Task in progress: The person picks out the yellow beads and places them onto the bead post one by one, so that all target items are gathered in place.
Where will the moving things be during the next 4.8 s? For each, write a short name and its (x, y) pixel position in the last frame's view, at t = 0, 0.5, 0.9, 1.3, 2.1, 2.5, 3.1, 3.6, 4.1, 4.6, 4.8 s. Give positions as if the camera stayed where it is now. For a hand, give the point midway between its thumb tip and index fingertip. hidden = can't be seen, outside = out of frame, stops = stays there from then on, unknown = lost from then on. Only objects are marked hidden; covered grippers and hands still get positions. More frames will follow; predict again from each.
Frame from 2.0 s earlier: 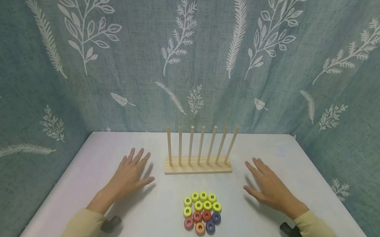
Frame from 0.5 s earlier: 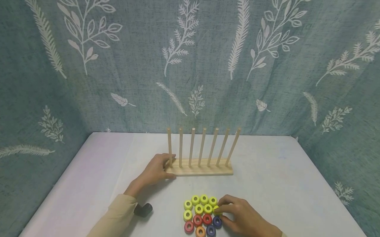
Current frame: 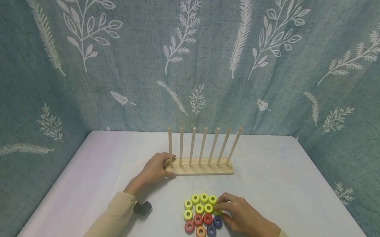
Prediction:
yellow ring bead: (218, 211) (218, 211) (221, 211) (227, 202) (224, 179) (213, 169) (200, 158) (194, 146) (186, 133) (183, 128) (183, 130)
right hand: (211, 212) (211, 212) (213, 211) (219, 201) (216, 180) (205, 170) (193, 158) (185, 147) (177, 133) (172, 129) (173, 130)

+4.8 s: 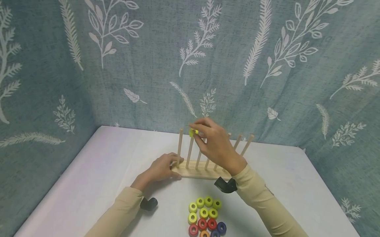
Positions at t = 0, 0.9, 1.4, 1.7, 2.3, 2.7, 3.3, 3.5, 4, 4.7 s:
yellow ring bead: (194, 132) (187, 167) stops
yellow ring bead: (217, 204) (217, 204) (217, 204) (217, 204) (217, 205) (219, 205) (224, 201) (225, 197) (224, 185) (214, 171)
right hand: (187, 131) (207, 167) (212, 196) (211, 203) (210, 206) (211, 206) (216, 202) (217, 198) (218, 186) (208, 173)

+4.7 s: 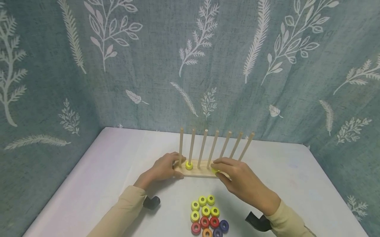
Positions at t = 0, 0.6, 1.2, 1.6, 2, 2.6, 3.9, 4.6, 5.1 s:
yellow ring bead: (215, 169) (206, 160) (200, 147) (196, 139) (194, 133) (190, 161) stops
yellow ring bead: (211, 199) (211, 199) (211, 199) (211, 199) (211, 199) (211, 199) (211, 199) (212, 197) (215, 192)
right hand: (208, 171) (200, 161) (193, 148) (188, 140) (187, 134) (186, 131) (206, 190) (204, 196) (206, 191)

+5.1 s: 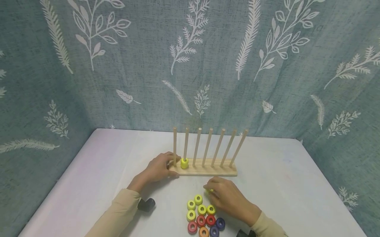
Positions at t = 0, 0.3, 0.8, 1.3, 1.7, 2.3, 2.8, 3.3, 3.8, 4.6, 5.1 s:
yellow ring bead: (210, 190) (210, 184) (208, 176) (205, 166) (204, 159) (200, 148) (193, 140) (189, 131) (187, 129) (185, 158) (185, 158)
right hand: (201, 190) (201, 183) (199, 175) (198, 166) (197, 160) (193, 148) (186, 140) (181, 131) (179, 129) (189, 140) (203, 166)

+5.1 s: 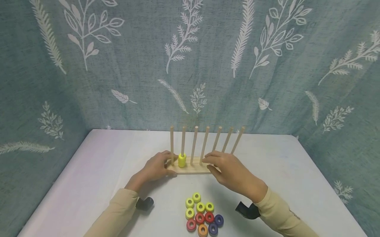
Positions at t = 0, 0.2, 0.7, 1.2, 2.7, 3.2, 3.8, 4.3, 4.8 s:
yellow ring bead: (210, 207) (210, 207) (210, 207) (208, 207) (209, 198) (211, 190) (209, 180) (204, 170) (202, 158)
right hand: (199, 164) (202, 174) (203, 197) (202, 207) (201, 199) (203, 191) (201, 180) (197, 170) (194, 158)

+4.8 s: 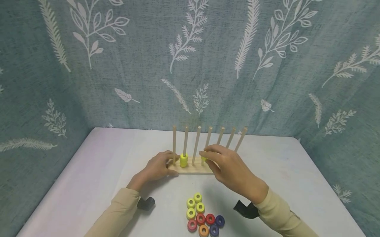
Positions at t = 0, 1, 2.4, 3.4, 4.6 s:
yellow ring bead: (204, 159) (194, 139) (186, 132) (184, 153) (184, 153)
right hand: (197, 158) (187, 139) (180, 128) (186, 181) (194, 200)

